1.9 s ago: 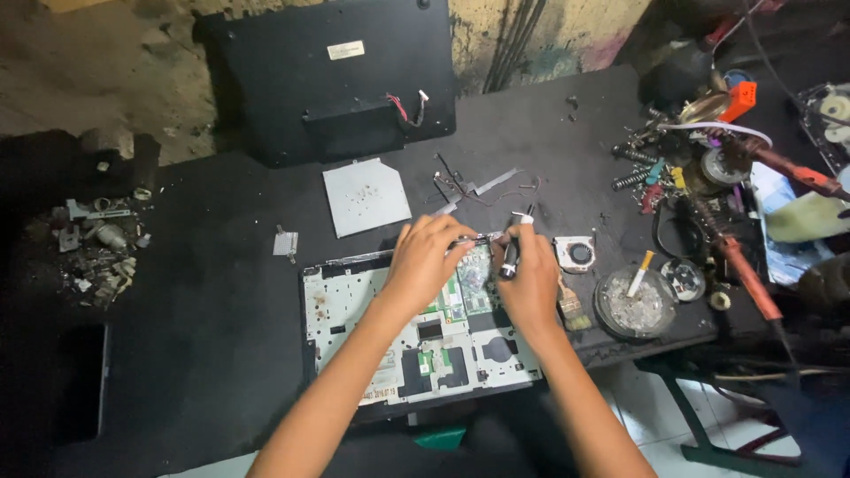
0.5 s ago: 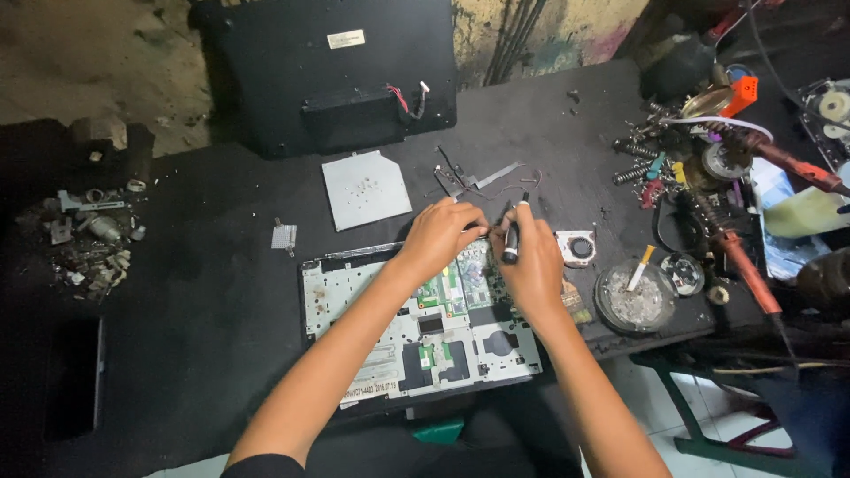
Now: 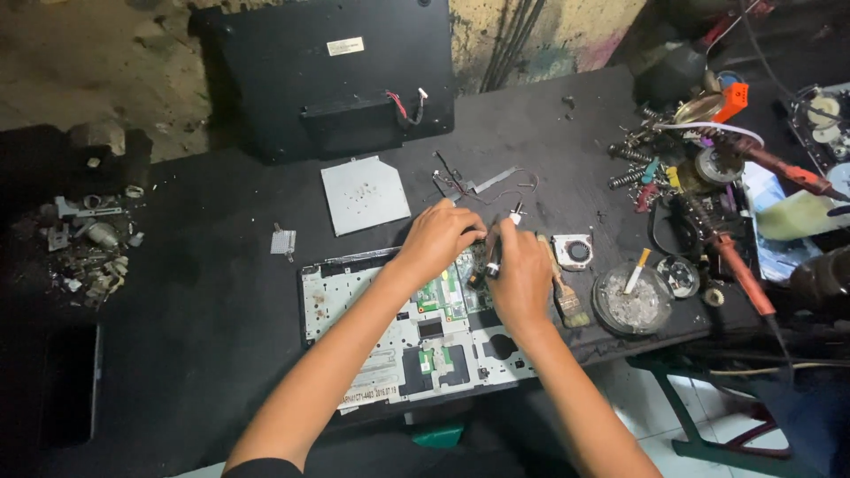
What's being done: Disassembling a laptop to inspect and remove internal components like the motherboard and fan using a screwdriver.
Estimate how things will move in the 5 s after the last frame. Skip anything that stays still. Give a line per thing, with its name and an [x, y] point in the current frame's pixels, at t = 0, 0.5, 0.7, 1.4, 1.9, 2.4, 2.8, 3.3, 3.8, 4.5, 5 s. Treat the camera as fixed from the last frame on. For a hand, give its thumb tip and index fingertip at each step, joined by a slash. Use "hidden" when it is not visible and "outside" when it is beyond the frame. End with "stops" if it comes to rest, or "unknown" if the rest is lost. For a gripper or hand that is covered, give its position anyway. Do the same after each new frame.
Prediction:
black and white screwdriver: [499, 248] [496, 255] [494, 257] [509, 274] [513, 248] [499, 246] [497, 252] [509, 264] [504, 261] [501, 264] [508, 273]
left hand: [479, 234]/[480, 233] [479, 233]/[476, 232] [478, 232]/[477, 231] [478, 249]/[486, 235] stops
right hand: [498, 263]/[495, 245] [506, 275]/[488, 254] [503, 278]/[487, 261] [513, 301]/[500, 262] [497, 250]/[503, 241] [497, 261]/[495, 248] [514, 272]/[490, 252] [510, 286]/[495, 254] [517, 278]/[494, 262] [518, 293]/[492, 261] [513, 298]/[499, 269]

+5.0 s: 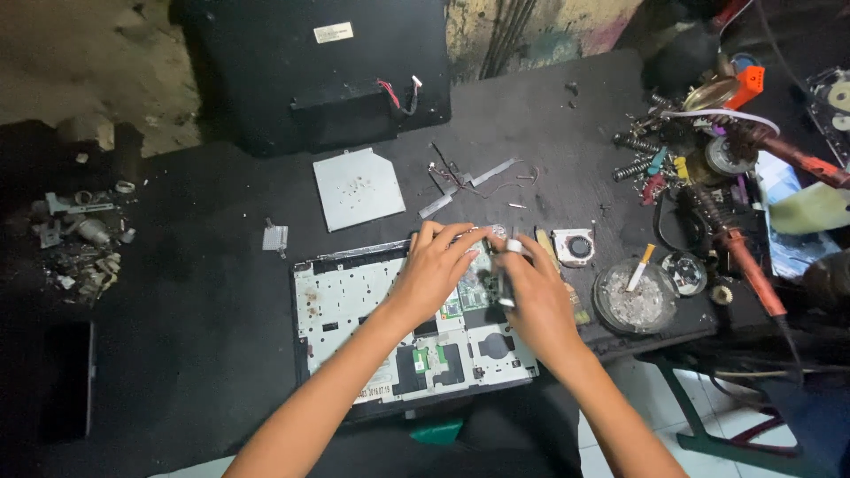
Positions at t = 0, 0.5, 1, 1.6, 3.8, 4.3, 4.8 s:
black and white screwdriver: [509, 274] [603, 413] [543, 442] [539, 431] hidden [540, 404] [534, 393]
left hand: [476, 249]/[487, 231] [480, 276]/[481, 231] [511, 329]/[511, 277] [504, 324]/[508, 274] [343, 195]/[345, 193] [342, 184]/[341, 181] [370, 312]/[390, 306]
right hand: [514, 299]/[498, 269] [578, 426]/[569, 373] [526, 438]/[533, 446] [530, 431]/[529, 432] unknown

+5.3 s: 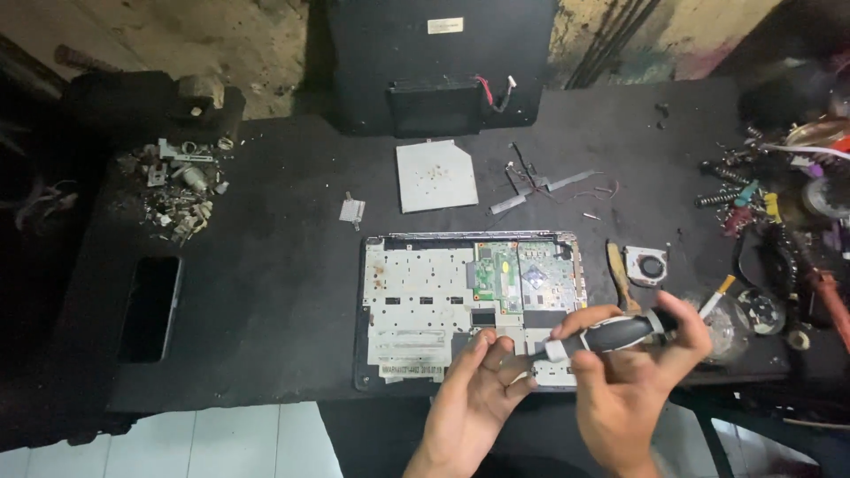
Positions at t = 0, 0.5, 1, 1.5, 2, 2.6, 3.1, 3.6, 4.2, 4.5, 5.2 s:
black and white screwdriver: [604, 337] [601, 369] [597, 365] [608, 364] [610, 363] [603, 358] [582, 276] [516, 225] [502, 236] stops
left hand: [480, 344]/[493, 337] [491, 352]/[506, 339] [493, 346]/[510, 338] [493, 348]/[506, 344] [500, 352]/[509, 350] [501, 346]/[505, 344] [491, 332]/[485, 300] [522, 332]/[505, 282] [521, 329]/[500, 297] stops
right hand: [577, 350]/[650, 303] [561, 367]/[648, 383] [549, 366]/[646, 380] [580, 360]/[678, 360] [574, 362]/[673, 367] [557, 378]/[662, 363] [546, 288]/[625, 254] [504, 233]/[538, 196] [497, 245]/[515, 210] [488, 246]/[513, 202] [491, 247]/[509, 201]

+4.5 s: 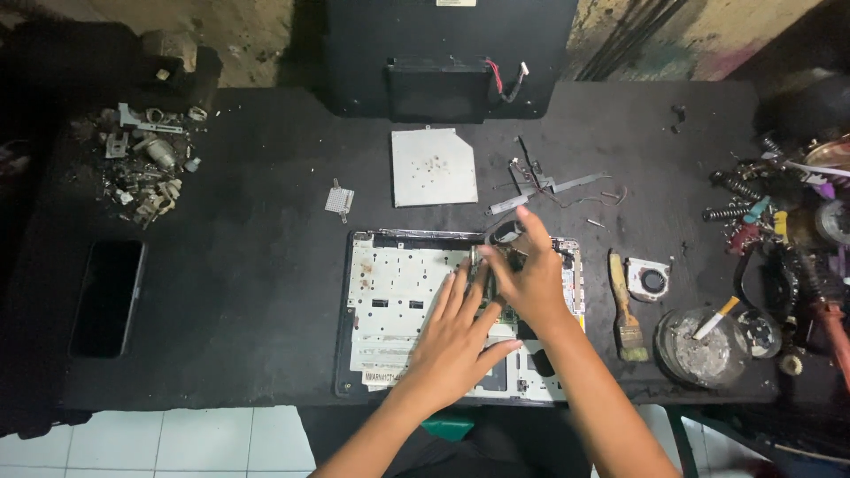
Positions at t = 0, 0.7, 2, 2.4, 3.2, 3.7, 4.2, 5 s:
black and white screwdriver: [502, 236] [502, 239] [496, 240] [498, 239] [492, 232] [499, 234] [664, 357] [646, 440]
left hand: [517, 344]/[496, 308] [517, 345]/[495, 311] [424, 175]/[423, 171] [430, 172]/[427, 171] [453, 242]/[448, 239] [467, 257]/[455, 230] [475, 332]/[445, 274] [503, 400]/[468, 336]
right hand: [487, 251]/[519, 209] [490, 253]/[515, 208] [478, 252]/[504, 215] [481, 247]/[506, 211] [485, 248]/[504, 208] [495, 246]/[514, 205] [589, 334]/[743, 339] [584, 431]/[590, 396]

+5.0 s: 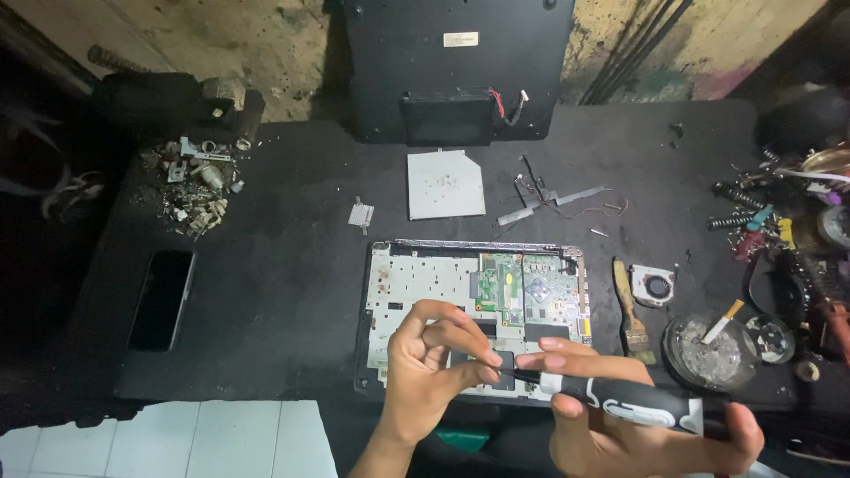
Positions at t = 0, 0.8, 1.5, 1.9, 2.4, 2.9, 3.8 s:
black and white screwdriver: [622, 400] [713, 349] [635, 236] [619, 242] [620, 240] [615, 244] [613, 242]
left hand: [497, 375]/[464, 316] [530, 353]/[520, 304] [566, 338]/[568, 289] [564, 338]/[566, 289] [563, 338]/[566, 290] [565, 338]/[567, 291] [560, 340]/[561, 303]
right hand: [565, 393]/[572, 365] [646, 327]/[791, 342] [614, 244]/[669, 215] [600, 250]/[647, 218] [594, 250]/[648, 217] [592, 251]/[641, 220] [598, 256]/[639, 221]

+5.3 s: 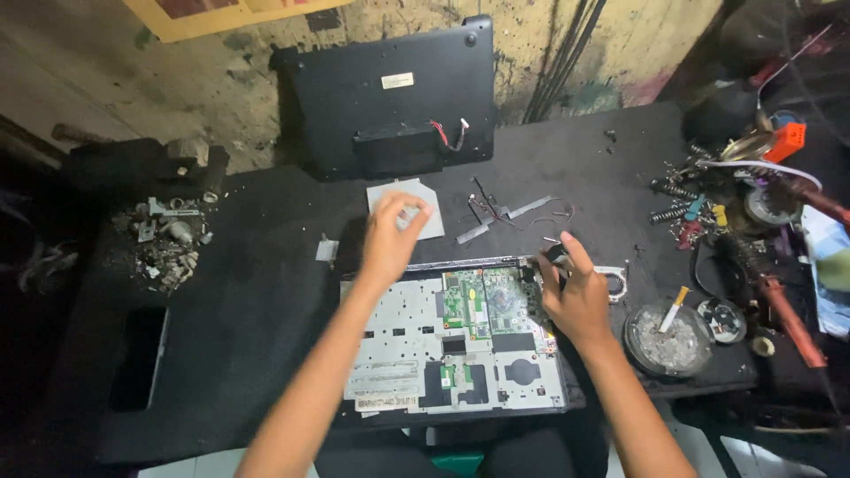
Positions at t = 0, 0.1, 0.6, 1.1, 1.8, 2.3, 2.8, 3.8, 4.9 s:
black and white screwdriver: [552, 255] [562, 256] [577, 403] [560, 401] [557, 346] [511, 321] [487, 333] stops
left hand: [430, 212]/[428, 216] [441, 239]/[448, 248] [469, 362]/[484, 369] [465, 373]/[479, 381] [452, 355]/[451, 320] [460, 359]/[460, 317] stops
right hand: [546, 261]/[568, 235] [553, 257]/[582, 234] [544, 398]/[636, 401] [522, 394]/[607, 407] [535, 344]/[589, 321] [496, 334]/[524, 300] [484, 345]/[494, 314] [488, 353]/[488, 318] [491, 351]/[477, 324]

